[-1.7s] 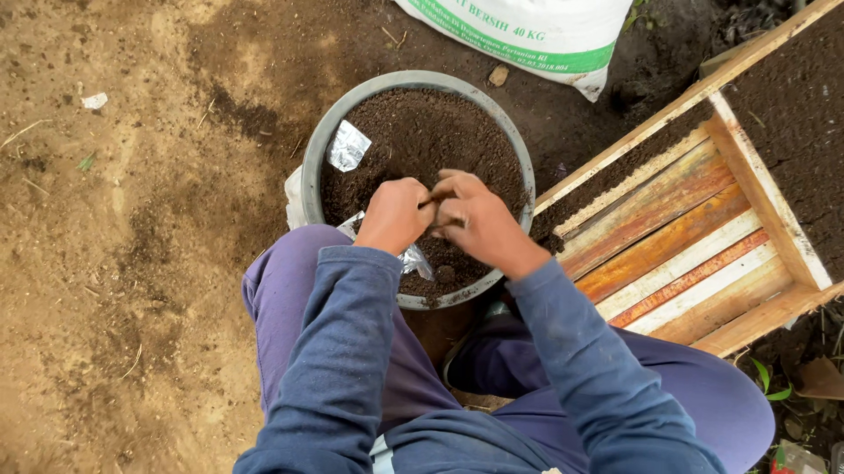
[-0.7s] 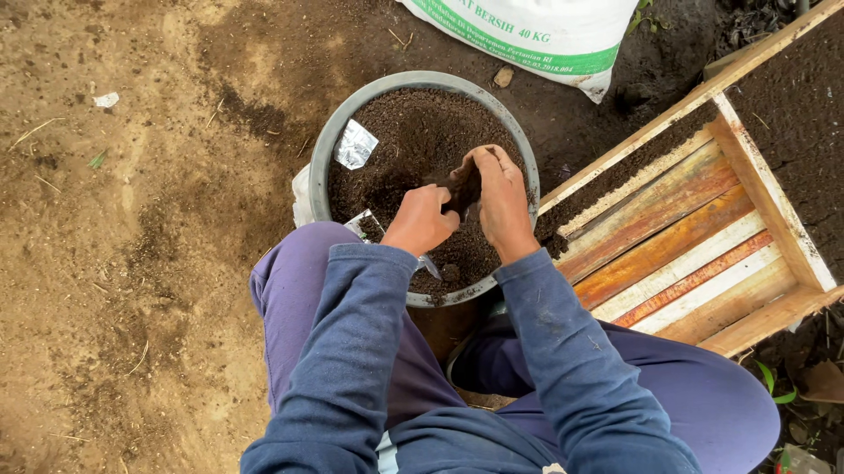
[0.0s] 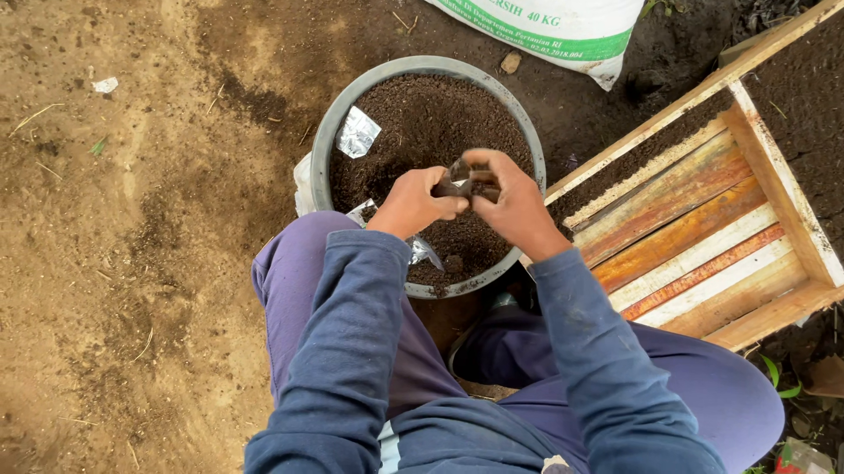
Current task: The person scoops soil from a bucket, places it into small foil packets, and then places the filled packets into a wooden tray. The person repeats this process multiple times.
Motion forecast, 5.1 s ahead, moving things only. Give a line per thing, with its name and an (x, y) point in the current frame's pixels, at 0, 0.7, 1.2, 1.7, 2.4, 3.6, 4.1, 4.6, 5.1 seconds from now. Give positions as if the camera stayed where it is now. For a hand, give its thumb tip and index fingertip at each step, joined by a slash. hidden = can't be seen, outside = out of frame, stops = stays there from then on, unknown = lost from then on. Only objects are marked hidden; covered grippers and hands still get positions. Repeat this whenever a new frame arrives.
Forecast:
small foil packet: (454, 188) (457, 193) (476, 204) (571, 224) hidden hidden hidden hidden hidden
small foil packet: hidden hidden hidden (415, 248) (459, 180) (429, 190) (446, 192) (455, 181) (446, 188)
left hand: (463, 204)/(454, 181) (478, 213)/(461, 179) (457, 216)/(448, 194) (404, 224)/(398, 222) (448, 177)/(451, 164) (416, 187)/(427, 188) (445, 199)/(442, 182) (450, 191)/(458, 162) (461, 203)/(456, 179)
right hand: (473, 198)/(465, 158) (485, 120)/(482, 154) (479, 215)/(477, 195) (571, 233)/(571, 224) (467, 179)/(471, 162) (426, 199)/(432, 185) (468, 132)/(454, 145) (487, 200)/(471, 186) (478, 162)/(477, 171)

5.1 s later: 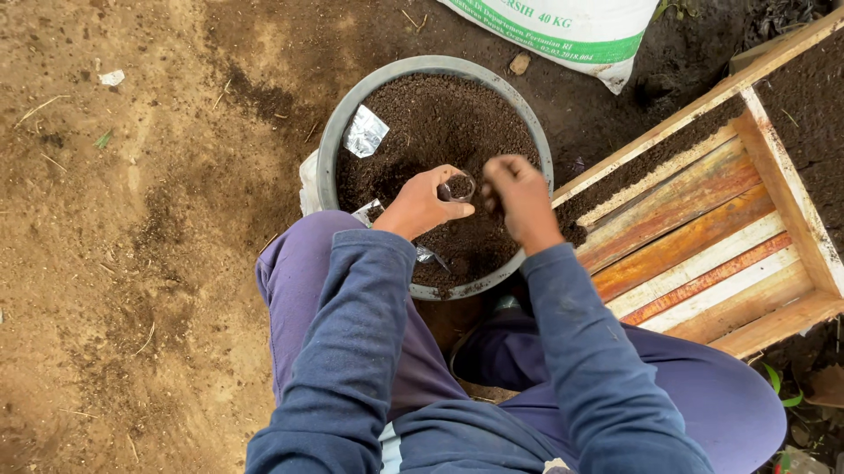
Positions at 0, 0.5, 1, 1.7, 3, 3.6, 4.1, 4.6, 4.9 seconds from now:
small foil packet: (456, 190) (461, 193) (546, 182) (582, 220) hidden hidden hidden hidden hidden
small foil packet: hidden hidden hidden (457, 225) (471, 191) (442, 193) (459, 192) (461, 187) (461, 184)
left hand: (471, 205)/(466, 180) (475, 211)/(465, 176) (458, 260)/(453, 228) (447, 209)/(447, 206) (466, 168)/(465, 182) (431, 175)/(437, 178) (446, 183)/(459, 182) (463, 191)/(457, 173) (466, 180)/(465, 168)
right hand: (490, 164)/(488, 173) (483, 125)/(478, 162) (537, 203)/(541, 178) (579, 222)/(591, 216) (471, 175)/(473, 175) (470, 106)/(477, 84) (472, 130)/(473, 138) (482, 134)/(468, 142) (483, 201)/(466, 185)

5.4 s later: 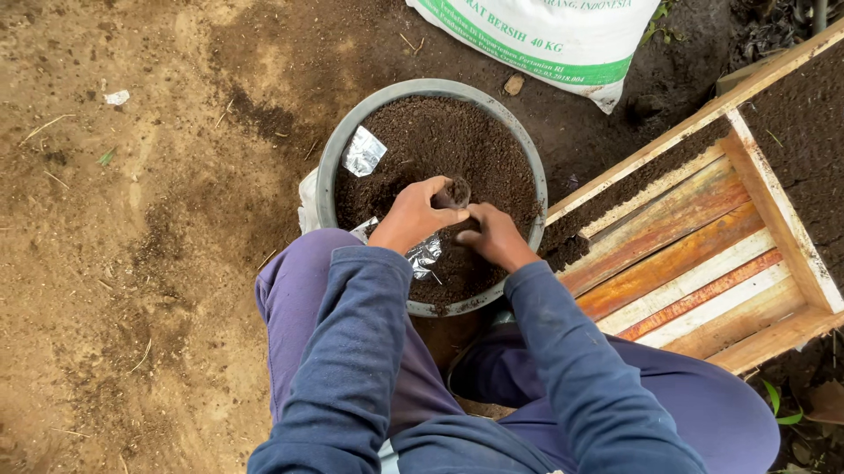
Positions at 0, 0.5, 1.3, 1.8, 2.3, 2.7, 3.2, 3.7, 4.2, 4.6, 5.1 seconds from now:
small foil packet: (452, 195) (459, 209) (621, 210) (587, 230) hidden hidden hidden hidden hidden hidden hidden
small foil packet: hidden hidden (424, 245) (457, 211) (457, 203) (466, 224) (430, 213) (443, 215) (449, 214) (459, 210) (459, 213)
left hand: (470, 214)/(448, 180) (475, 223)/(463, 192) (410, 240)/(400, 228) (448, 207)/(451, 198) (454, 205)/(449, 194) (451, 197)/(456, 199) (420, 205)/(423, 215) (433, 208)/(446, 209) (451, 219)/(445, 204) (449, 204)/(464, 182) (461, 228)/(459, 205)
right hand: (458, 238)/(462, 216) (484, 142)/(480, 173) (617, 217)/(621, 205) (584, 233)/(587, 231) (463, 195)/(468, 197) (465, 199)/(469, 190) (425, 223)/(432, 220) (466, 162)/(473, 163) (469, 164)/(452, 173) (481, 225)/(467, 216) (487, 220)/(477, 212)

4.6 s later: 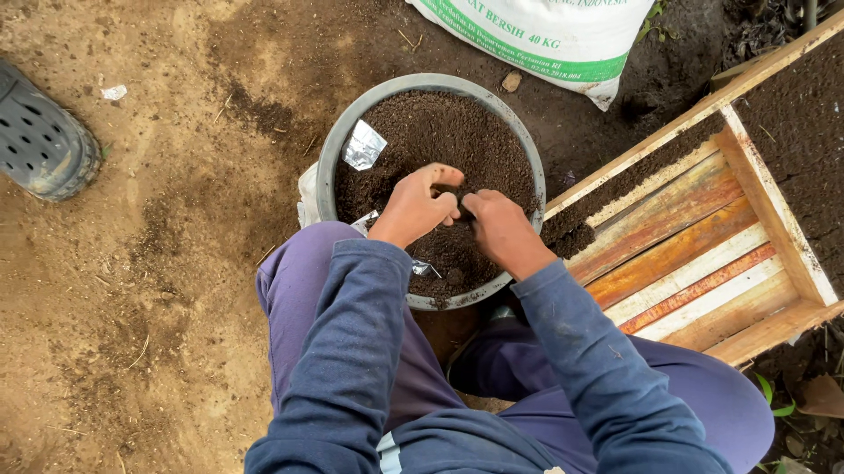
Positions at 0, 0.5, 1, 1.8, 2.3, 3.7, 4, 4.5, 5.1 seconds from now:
small foil packet: hidden hidden hidden hidden hidden (446, 209) (454, 204) (452, 201) (416, 200)
small foil packet: hidden hidden hidden hidden hidden hidden hidden (455, 241) (466, 208)
left hand: (448, 199)/(462, 177) (459, 223)/(457, 201) (465, 219)/(464, 203) (478, 230)/(466, 192) (468, 219)/(459, 203) (439, 202)/(432, 183) (451, 202)/(451, 186) (451, 184)/(441, 183) (402, 198)/(409, 195)
right hand: (479, 220)/(466, 211) (485, 215)/(475, 208) (458, 217)/(461, 207) (482, 142)/(486, 168) (456, 226)/(448, 187) (493, 186)/(497, 192) (456, 195)/(462, 185) (453, 188)/(455, 181) (422, 173)/(423, 173)

